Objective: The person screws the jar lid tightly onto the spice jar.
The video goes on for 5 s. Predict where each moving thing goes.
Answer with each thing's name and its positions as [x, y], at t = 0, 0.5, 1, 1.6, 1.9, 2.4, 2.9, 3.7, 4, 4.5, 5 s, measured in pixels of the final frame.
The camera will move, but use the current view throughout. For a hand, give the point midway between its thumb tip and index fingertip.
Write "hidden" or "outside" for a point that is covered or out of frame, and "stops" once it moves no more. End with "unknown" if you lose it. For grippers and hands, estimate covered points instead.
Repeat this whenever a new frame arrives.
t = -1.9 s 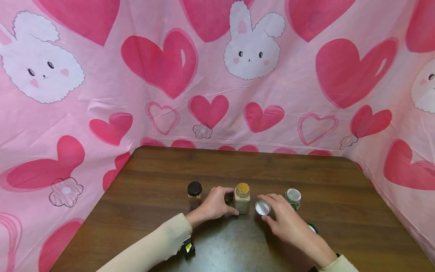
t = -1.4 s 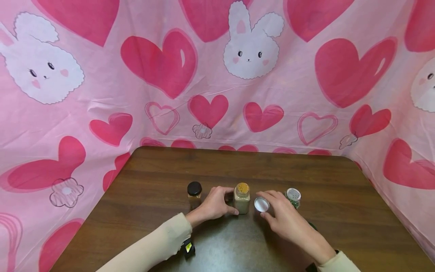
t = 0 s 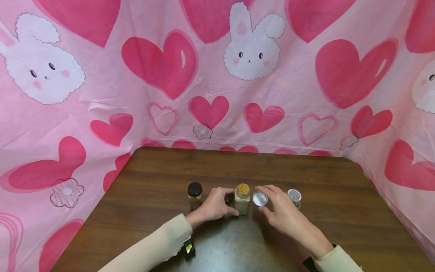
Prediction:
silver metal jar lid: [260, 198] [259, 197] [258, 196] [257, 195] [257, 196] [257, 195] [257, 193] [255, 190] [253, 188] [249, 187] [246, 187]
right hand: [258, 200] [257, 199] [255, 198] [254, 196] [254, 196] [254, 195] [253, 192] [249, 189] [248, 188] [245, 187] [242, 187]

